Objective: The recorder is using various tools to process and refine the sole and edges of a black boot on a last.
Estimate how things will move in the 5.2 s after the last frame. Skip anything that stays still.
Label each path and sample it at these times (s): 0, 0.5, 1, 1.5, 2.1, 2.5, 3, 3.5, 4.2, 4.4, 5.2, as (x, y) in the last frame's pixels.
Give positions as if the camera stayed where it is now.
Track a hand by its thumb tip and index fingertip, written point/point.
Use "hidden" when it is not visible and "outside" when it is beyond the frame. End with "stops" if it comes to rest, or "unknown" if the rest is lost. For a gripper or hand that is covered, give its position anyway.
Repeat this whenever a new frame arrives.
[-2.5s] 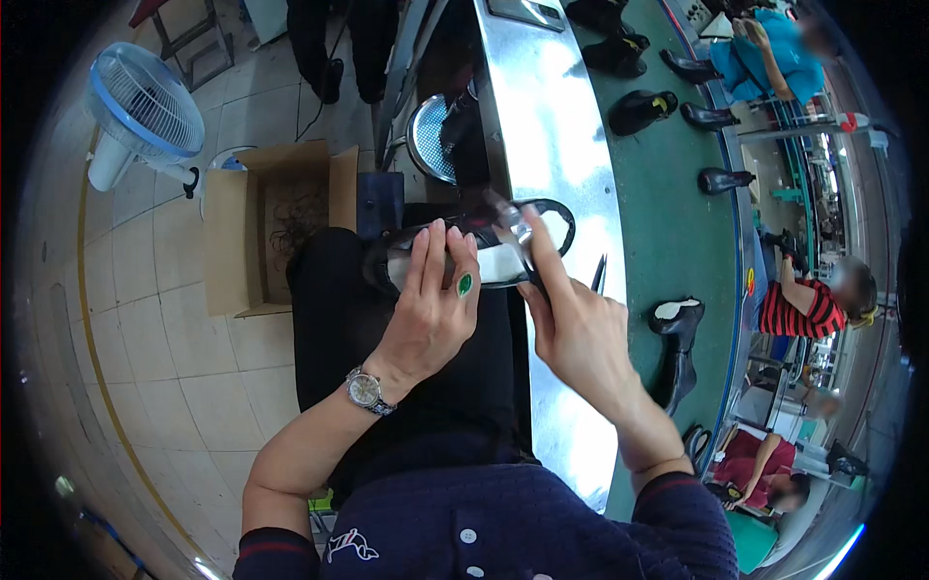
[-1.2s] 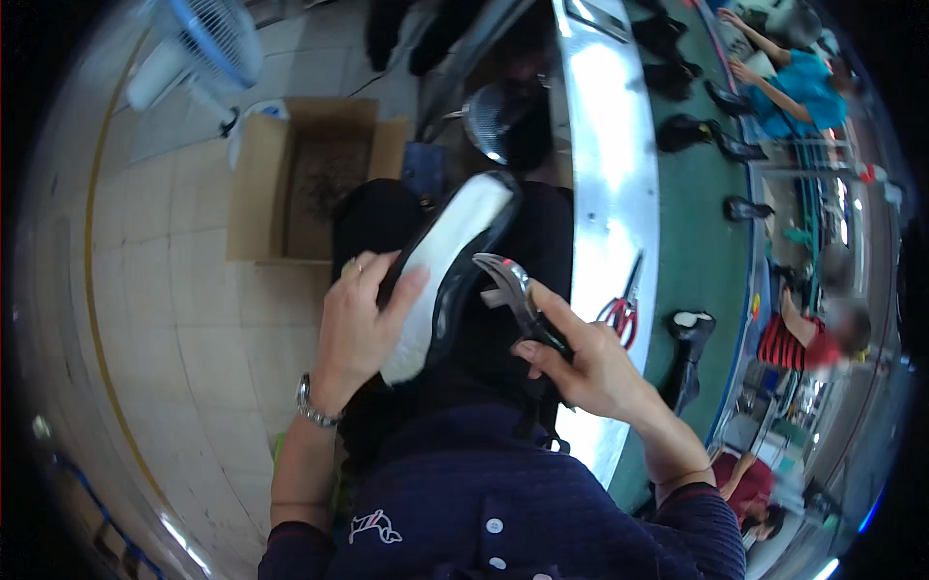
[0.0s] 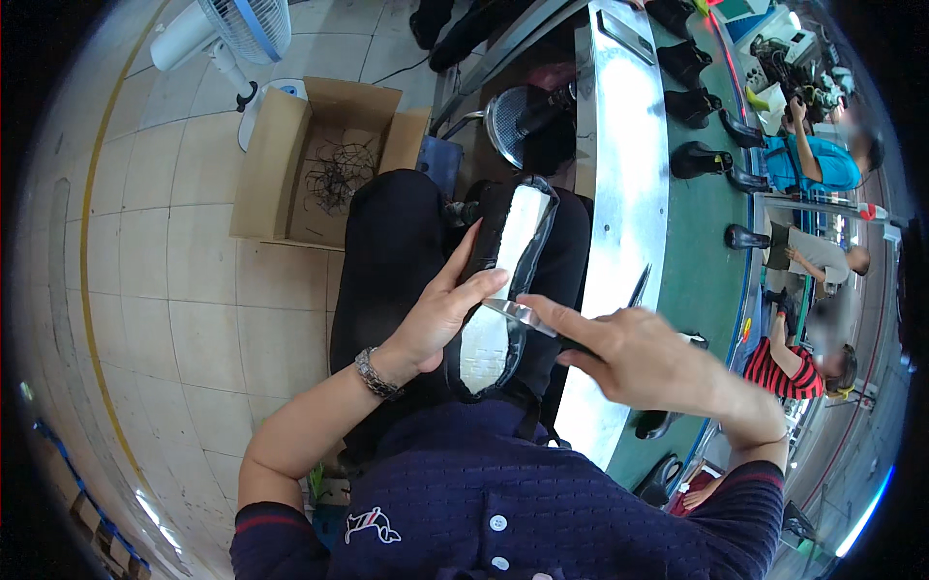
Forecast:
black ankle boot on a last: (501, 287) (493, 285) (457, 285) (506, 279) (500, 274) (489, 278) (440, 245) (389, 201) (585, 156) (609, 182) (665, 220)
green-handled lasting pliers: (552, 328) (544, 244) (502, 277) (545, 334) (528, 306) (514, 322) (480, 318) (600, 305) (615, 298) (624, 315) (634, 315)
left hand: (501, 272)/(483, 226) (497, 275)/(481, 230) (474, 290)/(465, 249) (461, 285)/(482, 256) (490, 310)/(472, 253) (461, 325)/(466, 280) (418, 313)/(417, 278) (382, 190)/(384, 182) (581, 244)/(570, 229) (596, 252)/(608, 199) (702, 293)/(698, 247)
right hand: (571, 361)/(529, 301) (551, 272)/(523, 200) (525, 304)/(500, 229) (572, 349)/(491, 334) (565, 314)/(495, 279) (551, 329)/(488, 284) (515, 339)/(477, 272) (584, 311)/(616, 286) (609, 311)/(621, 295) (613, 328)/(637, 311) (659, 327)/(663, 295)

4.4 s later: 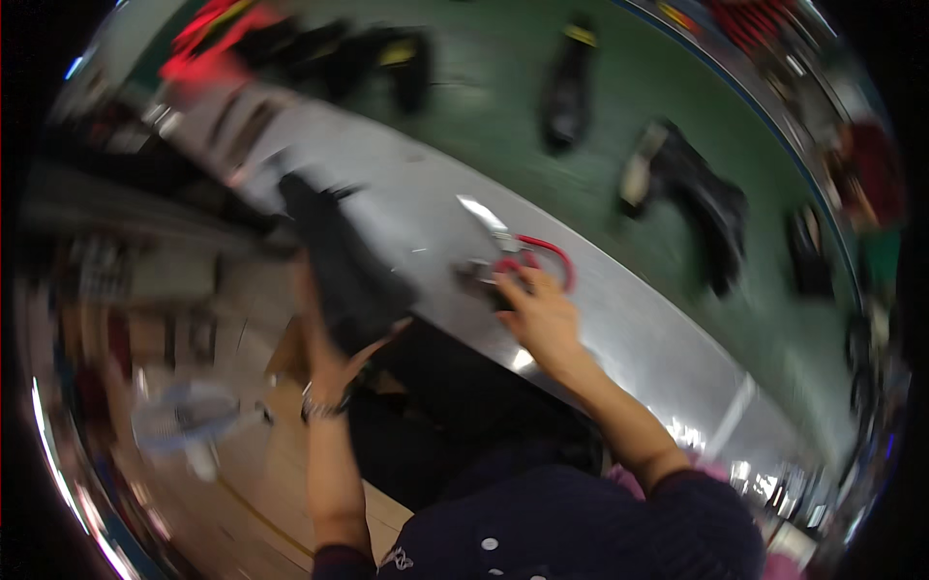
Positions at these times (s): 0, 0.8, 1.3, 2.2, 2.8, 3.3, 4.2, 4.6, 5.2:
black ankle boot on a last: (345, 268) (358, 249) (472, 70) (457, 119) stops
black ankle boot on a last: (408, 70) (408, 70) (408, 70) (341, 205) (328, 429) (330, 446) (333, 439) (372, 425) (385, 401)
green-handled lasting pliers: (496, 294) (492, 296) (488, 298) (488, 298) (488, 298) (488, 298) (456, 294) (505, 272) (334, 386)
thin black tie: hidden hidden hidden hidden hidden hidden (323, 464) (329, 419) (339, 397)
left hand: (383, 343)/(348, 296) (405, 311)/(383, 244) (364, 356)/(341, 311) (359, 441)/(309, 389) (385, 479)/(295, 443) (372, 474)/(300, 458) (338, 470)/(316, 444) (328, 433)/(330, 405) (303, 384)/(298, 363)
right hand: (504, 314)/(499, 277) (455, 349)/(447, 293) (442, 134)/(457, 91) (276, 145)/(293, 148) (305, 478)/(261, 428) (361, 496)/(302, 482) (439, 316)/(430, 277) (489, 273)/(483, 243) (342, 403)/(331, 359)

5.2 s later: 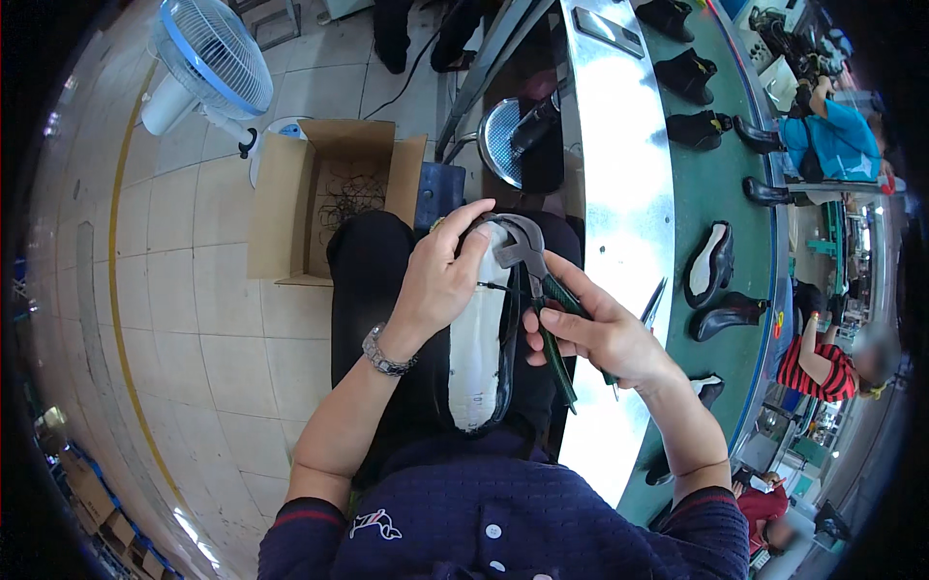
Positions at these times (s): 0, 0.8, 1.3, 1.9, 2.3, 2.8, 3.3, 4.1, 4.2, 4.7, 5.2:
black ankle boot on a last: (478, 322) (480, 323) (482, 318) (446, 315) (440, 281) (431, 265) (468, 287) (482, 292) (489, 299) (496, 291) (432, 283)
green-handled lasting pliers: (546, 290) (580, 271) (529, 250) (540, 223) (593, 229) (607, 237) (607, 237) (607, 237) (607, 237) (607, 237) (587, 220)
red-handled scissors: (649, 312) (649, 312) (649, 312) (649, 312) (649, 312) (640, 324) (649, 340) (570, 360) (610, 355) (623, 341) (618, 348)
thin black tie: (493, 286) (493, 287) (489, 278) (431, 270) (434, 241) (437, 227) (470, 242) (488, 245) (509, 247) (485, 278) hidden
left hand: (488, 232)/(488, 204) (487, 222)/(494, 211) (478, 227)/(485, 206) (420, 291)/(393, 214) (406, 304)/(399, 278) (376, 260)/(364, 263) (427, 303)/(417, 273) (476, 275)/(456, 225) (491, 258)/(486, 219) (453, 265)/(451, 247) (359, 216)/(335, 170)
right hand: (545, 315)/(541, 257) (582, 315)/(579, 225) (544, 287)/(540, 208) (519, 252)/(538, 201) (578, 266)/(600, 240) (610, 332)/(632, 327) (628, 368)/(614, 351) (546, 374)/(552, 393) (584, 364)/(589, 379) (622, 360)/(638, 349) (564, 234)/(599, 223)

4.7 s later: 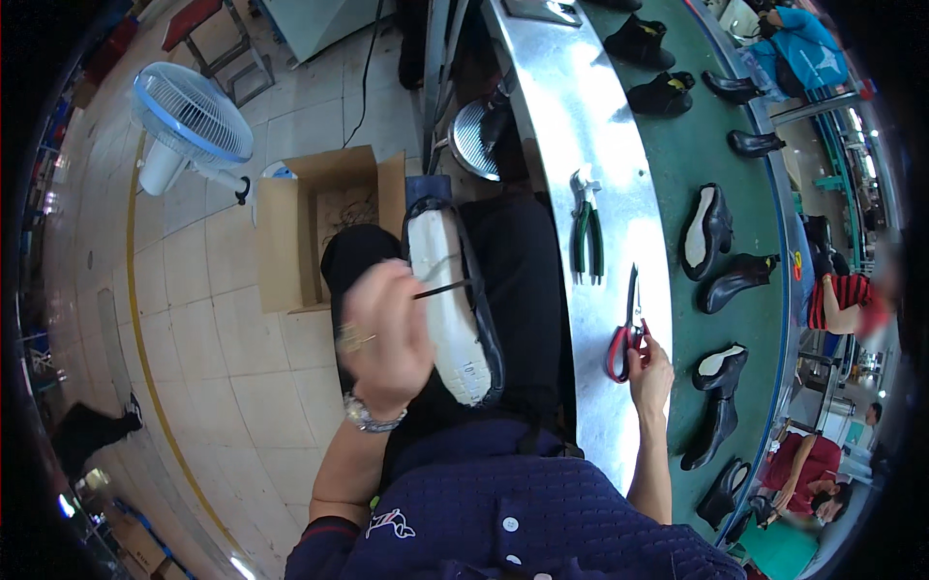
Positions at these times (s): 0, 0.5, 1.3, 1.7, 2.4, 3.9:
black ankle boot on a last: (453, 302) (417, 303) (510, 205) (504, 217) (496, 225) (520, 222)
green-handled lasting pliers: (586, 222) (569, 213) (626, 287) (583, 252) (556, 242) (612, 215)
left hand: (409, 283)/(400, 267) (335, 251)/(307, 213) (509, 167)/(508, 155) (529, 168)/(508, 155) (511, 258)/(511, 193) (535, 248)/(536, 208)
right hand: (634, 351)/(649, 336) (550, 232)/(584, 214) (621, 291)/(628, 262) (583, 278)/(577, 226) (561, 280)/(560, 226) (596, 222)/(613, 165)

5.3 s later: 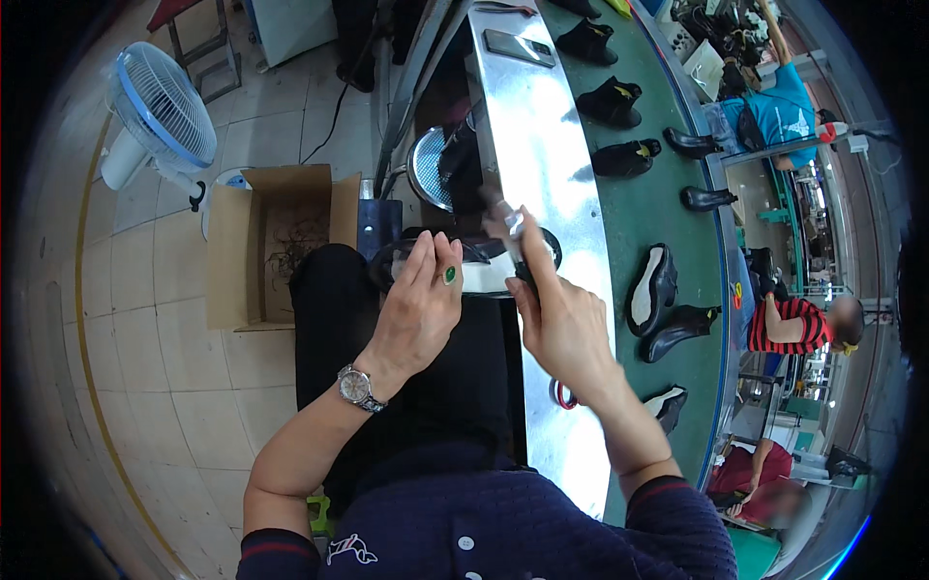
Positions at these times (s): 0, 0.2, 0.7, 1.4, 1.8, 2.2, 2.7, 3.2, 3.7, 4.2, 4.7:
black ankle boot on a last: (467, 265) (466, 265) (469, 255) (370, 310) (390, 321) (398, 314) (400, 315) (398, 315) (398, 323) (404, 317) (404, 317)
green-handled lasting pliers: (520, 258) (496, 273) (462, 265) (436, 338) (406, 345) (430, 360) (425, 241) (413, 262) (409, 310) (406, 322) (392, 374)
left hand: (436, 285)/(456, 240) (438, 283)/(454, 243) (430, 300)/(410, 203) (331, 308)/(324, 315) (363, 348)/(351, 341) (349, 302)/(376, 278) (389, 296)/(384, 262) (392, 304)/(383, 266) (398, 331)/(381, 265) (376, 331)/(377, 289) (410, 391)/(373, 289)
right hand: (513, 293)/(521, 220) (500, 295)/(504, 224) (469, 292)/(469, 222) (449, 374)/(423, 303) (446, 379)/(391, 322) (457, 381)/(403, 331) (438, 287)/(375, 222) (447, 294)/(393, 242) (439, 331)/(386, 279) (432, 351)/(376, 295) (432, 385)/(354, 355)

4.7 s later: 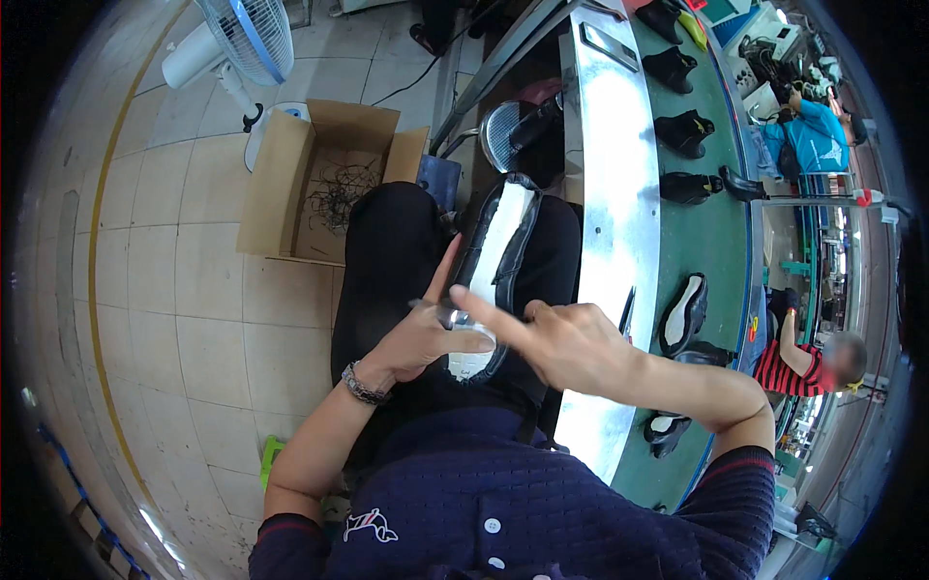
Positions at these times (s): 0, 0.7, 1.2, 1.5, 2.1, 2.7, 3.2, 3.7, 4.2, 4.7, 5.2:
black ankle boot on a last: (491, 275) (487, 275) (487, 273) (495, 250) (519, 281) (521, 282) (727, 286) (689, 251) (712, 246) stops
black ankle boot on a last: (690, 186) (690, 186) (690, 186) (690, 186) (690, 186) (690, 186) (690, 186) (690, 186) (703, 206) (599, 250) (438, 228)
green-handled lasting pliers: (486, 325) (481, 326) (591, 261) (607, 272) (613, 274) (613, 274) (613, 274) (613, 274) (613, 274) (613, 274) (598, 261)
left hand: (487, 348)/(458, 243) (478, 362)/(456, 253) (514, 282)/(475, 224) (495, 339)/(475, 210) (462, 293)/(484, 188) (525, 230)/(505, 181) (536, 259)/(536, 221) (519, 273)/(521, 248) (505, 282)/(508, 250) (550, 310)/(566, 214) (436, 277)/(422, 238)
right hand: (517, 344)/(459, 298) (527, 352)/(466, 292) (576, 281)/(602, 235) (601, 289)/(612, 258) (549, 367)/(551, 323) (539, 374)/(557, 320) (741, 300)/(746, 305) (705, 251)/(719, 248) (723, 202)/(720, 214) (669, 199)/(662, 229) (590, 274)/(607, 254)

